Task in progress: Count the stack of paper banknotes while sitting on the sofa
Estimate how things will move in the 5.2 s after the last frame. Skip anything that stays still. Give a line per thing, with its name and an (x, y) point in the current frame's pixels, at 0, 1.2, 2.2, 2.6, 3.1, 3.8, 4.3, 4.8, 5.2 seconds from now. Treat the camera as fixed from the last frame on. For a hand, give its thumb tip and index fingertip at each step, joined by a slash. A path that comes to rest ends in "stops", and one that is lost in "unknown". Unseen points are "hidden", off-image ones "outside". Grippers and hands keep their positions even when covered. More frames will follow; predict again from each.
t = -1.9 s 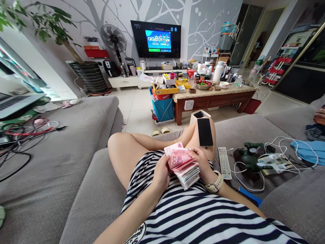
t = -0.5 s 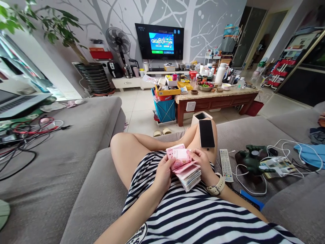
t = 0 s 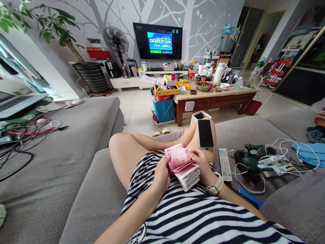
left hand: (172, 155)/(175, 152) (177, 157)/(177, 153) (173, 154)/(176, 152) (173, 155)/(176, 153) (177, 157)/(177, 153) (172, 155)/(176, 152) (174, 155)/(176, 153) (175, 156)/(174, 156) (177, 156)/(173, 165)

